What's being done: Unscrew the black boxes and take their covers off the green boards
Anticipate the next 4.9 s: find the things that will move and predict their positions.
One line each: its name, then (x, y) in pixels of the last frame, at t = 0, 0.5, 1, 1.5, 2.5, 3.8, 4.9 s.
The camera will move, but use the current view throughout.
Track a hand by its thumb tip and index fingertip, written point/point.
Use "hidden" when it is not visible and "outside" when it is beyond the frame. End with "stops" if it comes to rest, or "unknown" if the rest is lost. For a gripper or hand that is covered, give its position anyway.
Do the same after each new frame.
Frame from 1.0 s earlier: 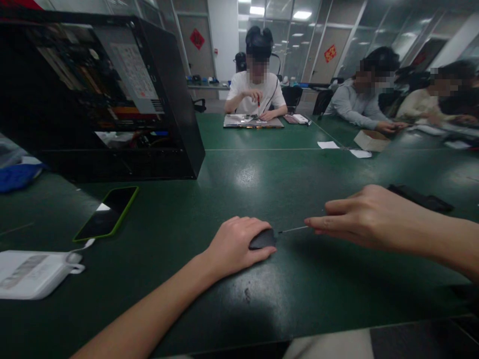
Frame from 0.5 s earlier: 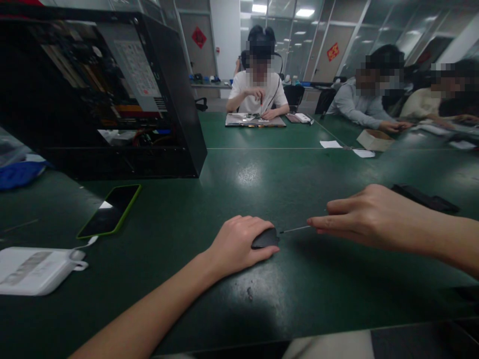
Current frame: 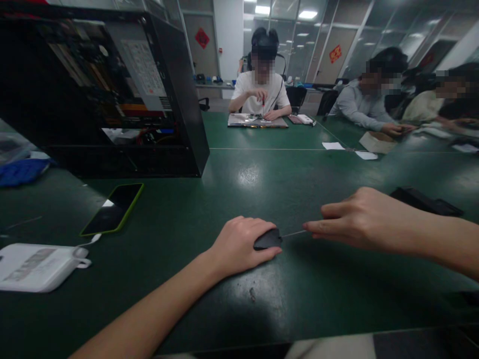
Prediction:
orange and black screwdriver: (308, 231) (306, 231) (305, 228) (303, 226) (309, 224) (312, 231) (314, 241)
right hand: (319, 233)/(309, 227) (321, 230)/(310, 228) (321, 227)/(308, 224) (312, 227)/(306, 229) (306, 225)/(311, 234) (321, 235)/(311, 232) (329, 247)/(313, 240)

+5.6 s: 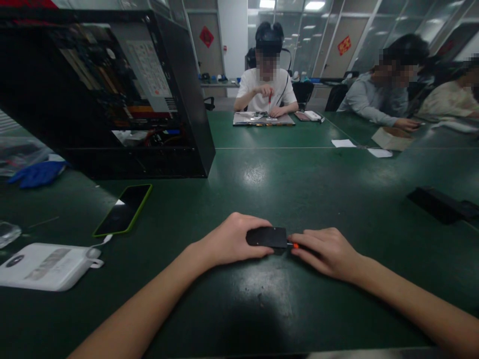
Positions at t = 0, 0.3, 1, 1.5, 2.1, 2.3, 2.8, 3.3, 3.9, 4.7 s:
orange and black screwdriver: (296, 245) (305, 239) (291, 247) (286, 244) (286, 241) (287, 241) (290, 242) (297, 240) (294, 243) (316, 210)
black box with green circuit board: (269, 241) (264, 240) (271, 234) (271, 234) (273, 233) (274, 233) (276, 234) (276, 233) (280, 233) (281, 232)
black metal cover plate: (268, 236) (264, 234) (271, 229) (272, 229) (273, 228) (274, 228) (276, 230) (278, 228) (282, 228) (260, 218)
left hand: (273, 254)/(278, 232) (259, 249)/(267, 229) (262, 245)/(264, 226) (263, 247)/(264, 226) (264, 244)/(267, 225) (264, 243)/(267, 225) (258, 243)/(272, 223) (260, 238)/(274, 218) (267, 241)/(273, 221) (251, 212)/(251, 213)
right hand: (297, 252)/(289, 242) (306, 245)/(298, 236) (295, 253)/(291, 244) (294, 252)/(288, 243) (297, 250)/(280, 242) (299, 251)/(282, 242) (303, 248)/(290, 242) (304, 247)/(291, 239) (305, 255)/(287, 243) (322, 221)/(311, 210)

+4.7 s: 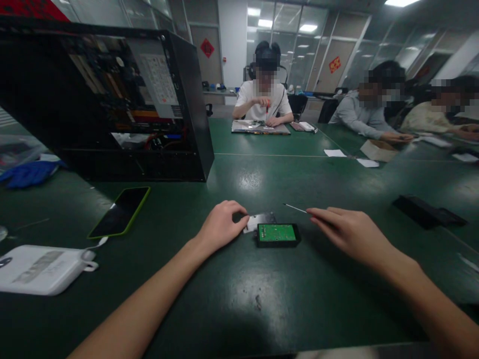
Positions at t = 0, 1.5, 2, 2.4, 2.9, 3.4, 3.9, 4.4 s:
orange and black screwdriver: (311, 213) (300, 224) stops
black box with green circuit board: (278, 235) (472, 253) outside stops
black metal cover plate: (258, 221) (261, 222) (275, 228) (278, 234) (280, 232) (280, 239) (398, 214) (462, 252)
left hand: (249, 216)/(249, 217) (254, 215)/(255, 216) (264, 224)/(267, 225) (270, 229)/(272, 232) (273, 235)/(277, 229) (269, 238)/(280, 238) (271, 245)/(284, 239) (269, 245)/(283, 246)
right hand: (317, 225)/(306, 214) (477, 264)/outside (365, 232)/(357, 211) (281, 249)/(276, 240) (287, 236)/(292, 242) (281, 241)/(268, 229) (398, 224)/(391, 208) (472, 246)/(473, 241)

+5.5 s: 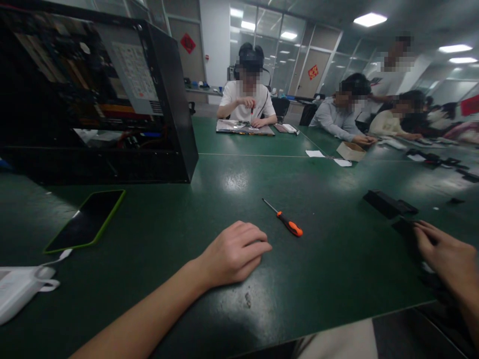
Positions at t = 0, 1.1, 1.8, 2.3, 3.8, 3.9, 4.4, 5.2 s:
orange and black screwdriver: (284, 219) (284, 219) (284, 219) (284, 219) (306, 195) (306, 200) (307, 204) (282, 186)
black box with screwed-on cover: (382, 203) (382, 203) (379, 199) (293, 201) (264, 230) stops
left hand: (261, 251)/(271, 249) (263, 256)/(270, 253) (251, 237)/(260, 235) (251, 231)/(256, 207) (267, 238)/(271, 222) stops
right hand: (417, 231)/(414, 226) (404, 230)/(412, 221) (376, 201)/(384, 201) (298, 214)/(296, 203) (306, 192)/(312, 182) (305, 196)/(311, 186) (305, 198)/(310, 189) (273, 171)/(275, 174)

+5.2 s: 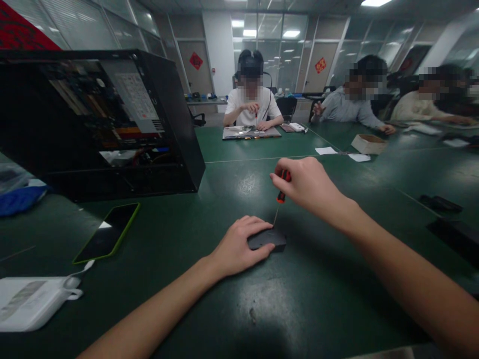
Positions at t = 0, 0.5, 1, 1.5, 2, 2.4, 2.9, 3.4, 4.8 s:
orange and black screwdriver: (283, 191) (285, 190) (285, 192) (277, 201) (278, 208) (277, 210) (268, 220) (268, 239) hidden
left hand: (274, 248)/(276, 230) (273, 247)/(276, 230) (272, 250)/(276, 232) (272, 255)/(274, 236) (270, 257)/(270, 237) (264, 258)/(265, 238) (265, 258)/(266, 237) (263, 260)/(264, 239) (278, 256)/(273, 233)
right hand: (273, 175)/(276, 179) (276, 173)/(284, 178) (275, 175)/(285, 180) (265, 193)/(262, 183) (273, 208)/(264, 203) (275, 214)/(273, 208) (262, 225)/(261, 219) (270, 250)/(266, 253) unknown

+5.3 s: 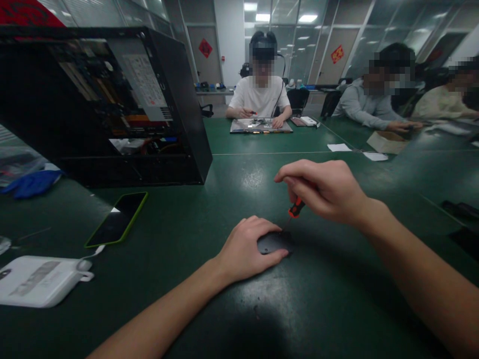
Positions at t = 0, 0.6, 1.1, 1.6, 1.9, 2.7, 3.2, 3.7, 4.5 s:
orange and black screwdriver: (297, 207) (294, 206) (295, 218) (286, 223) (283, 231) (333, 226) (316, 221) (303, 235) (335, 261)
left hand: (288, 255)/(284, 235) (286, 256)/(283, 235) (276, 258)/(277, 236) (278, 258)/(275, 237) (279, 257)/(277, 235) (284, 261)/(284, 239) (284, 261)/(287, 240) (287, 258)/(286, 233) (276, 249)/(274, 229)
right hand: (288, 184)/(275, 183) (292, 208)/(282, 202) (297, 223)/(294, 223) (287, 233)/(286, 230) (286, 238)/(277, 240) (335, 233)/(319, 227) (317, 231)/(304, 229) (306, 241)/(291, 235) (341, 270)/(325, 255)

